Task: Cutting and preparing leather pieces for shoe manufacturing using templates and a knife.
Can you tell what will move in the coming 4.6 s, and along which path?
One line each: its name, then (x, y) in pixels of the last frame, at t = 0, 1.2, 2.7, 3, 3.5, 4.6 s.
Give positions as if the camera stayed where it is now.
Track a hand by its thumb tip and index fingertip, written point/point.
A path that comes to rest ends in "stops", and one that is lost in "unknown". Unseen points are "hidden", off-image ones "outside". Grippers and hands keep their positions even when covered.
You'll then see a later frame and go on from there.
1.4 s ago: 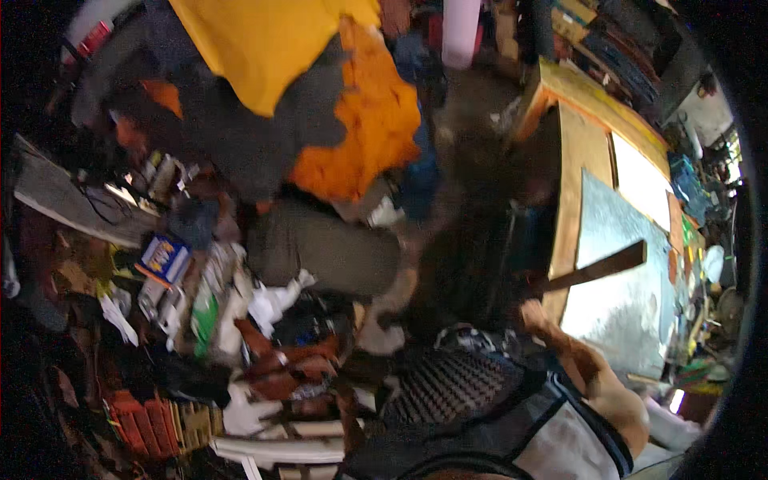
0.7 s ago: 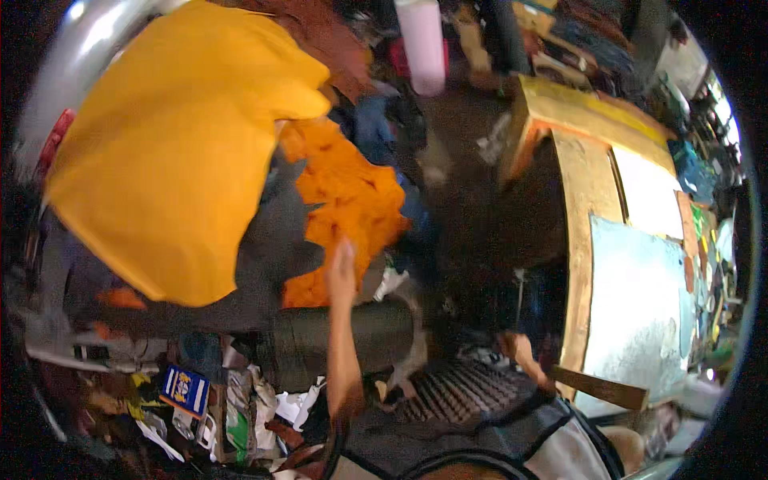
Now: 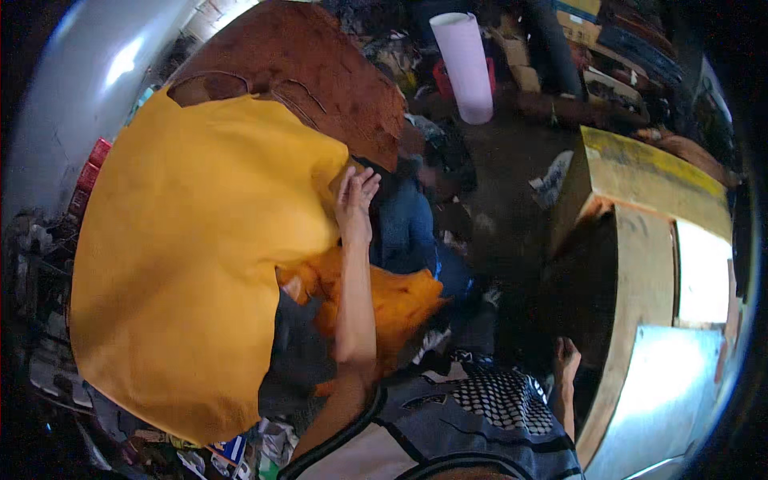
large mottled brown leather hide: (300, 72) (288, 57) (328, 55) (334, 38) (397, 111) (647, 390)
left hand: (355, 175)/(355, 165) (351, 119)/(346, 125) (235, 165)/(243, 148) (222, 102)/(227, 105) (292, 175)/(272, 185) (617, 439)/(618, 447)
right hand: (563, 340)/(562, 341) (426, 132)/(421, 133) (441, 82)/(434, 84) (454, 94)/(449, 99) (450, 137)/(445, 147) (568, 382)/(567, 389)

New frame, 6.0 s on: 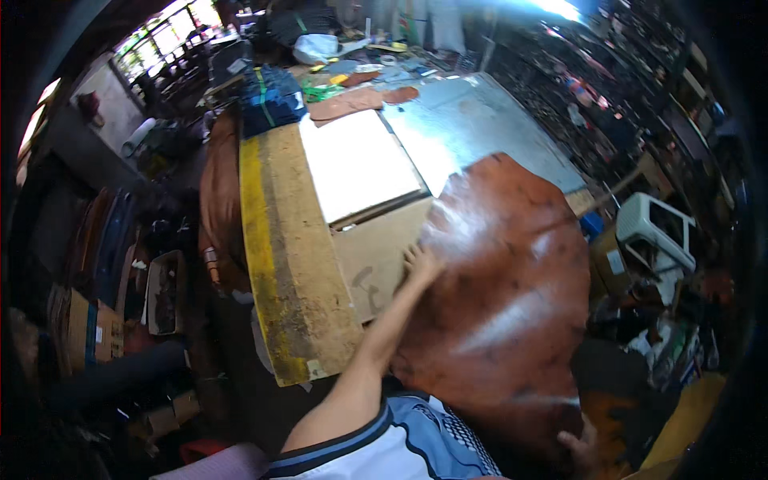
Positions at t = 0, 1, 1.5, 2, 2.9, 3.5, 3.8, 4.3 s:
large mottled brown leather hide: (504, 300) (381, 222) (307, 207) (328, 167) stops
left hand: (445, 259)/(421, 241) (216, 243)/(217, 240) (292, 287)/(292, 290) (350, 308)/(357, 321) (595, 232)/(587, 228) (604, 193)/(594, 191) (583, 196)/(574, 196) (533, 208)/(514, 196)
right hand: (562, 432)/(567, 403) (610, 172)/(607, 148) (484, 316)/(484, 302) (484, 435)/(487, 431) (570, 341)/(562, 346) (591, 316)/(588, 320) (592, 278)/(593, 284) (593, 287)/(586, 291)

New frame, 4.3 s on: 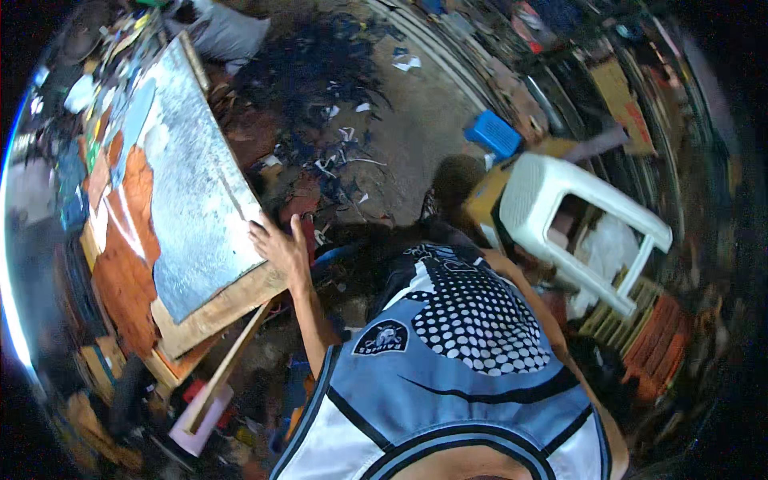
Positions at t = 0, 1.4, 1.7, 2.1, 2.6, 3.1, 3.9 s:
left hand: (294, 218)/(257, 214) (247, 145)/(220, 132) (245, 150)/(219, 136) (246, 156)/(216, 156) (246, 156)/(215, 153) (244, 168)/(210, 164) (249, 159)/(220, 158)
right hand: (471, 263)/(471, 256) (422, 111)/(423, 110) (402, 66)/(404, 76) (374, 8)/(372, 15) (430, 40)/(421, 29) (405, 54)/(401, 56) (397, 40)/(400, 43)

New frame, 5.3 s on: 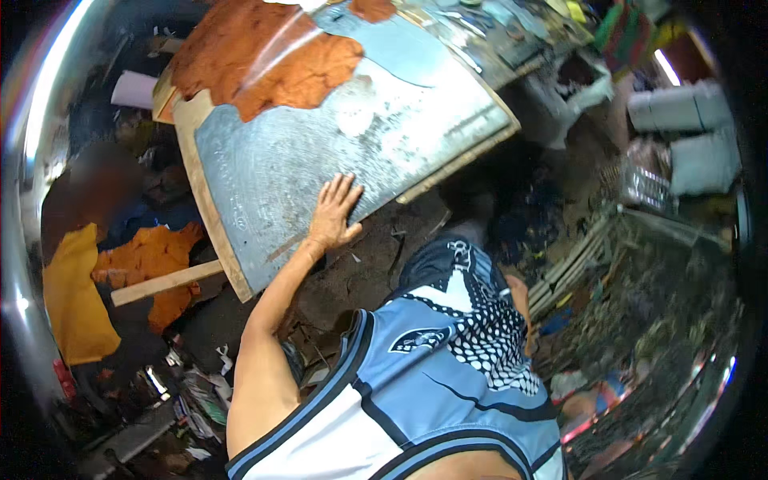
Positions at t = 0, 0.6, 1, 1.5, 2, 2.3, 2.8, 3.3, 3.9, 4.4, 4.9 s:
large mottled brown leather hide: (262, 58) (262, 58) (235, 71) (249, 112) (277, 127) (277, 127) (277, 127) (277, 127) (277, 127) (283, 121) (280, 116)
small speckled metal shoe template: (355, 106) (355, 106) (355, 106) (355, 106) (355, 106) (355, 106) (352, 103) (371, 101) (358, 125) (368, 99) (415, 105)
left hand: (359, 223)/(360, 184) (384, 227)/(372, 187) (338, 209)/(334, 191) (262, 156)/(256, 146) (378, 186)/(356, 158) (389, 180)/(366, 152) unknown
right hand: (510, 275)/(506, 276) (361, 90)/(359, 97) (315, 103)/(315, 114) (328, 219)/(327, 233) (382, 126)/(386, 124) (374, 98)/(379, 76) (363, 85)/(365, 78) (390, 72)/(395, 79) (401, 139)/(400, 127) (413, 118)/(415, 107) (455, 123)/(460, 114)

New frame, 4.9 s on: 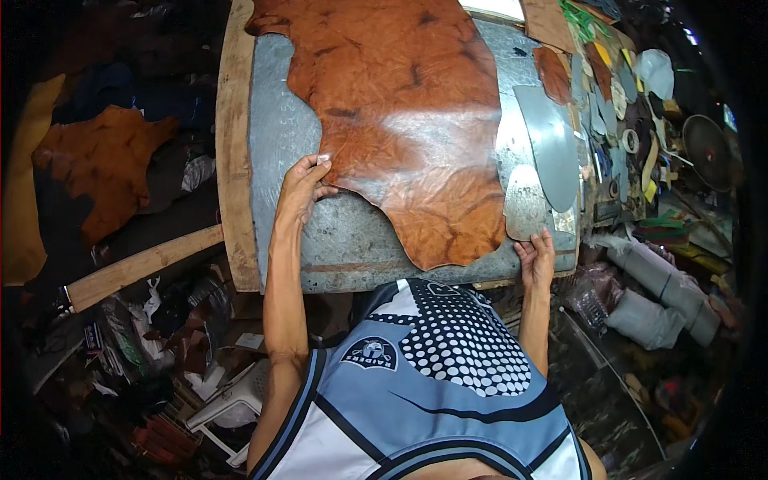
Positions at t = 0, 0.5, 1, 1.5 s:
large mottled brown leather hide: (401, 102) (384, 67) (382, 67) (397, 87)
small speckled metal shoe template: (524, 203) (520, 196) (529, 196) (542, 201)
left hand: (328, 161)/(329, 157) (323, 154)/(328, 148) (384, 199)/(390, 197) (376, 195)/(379, 203)

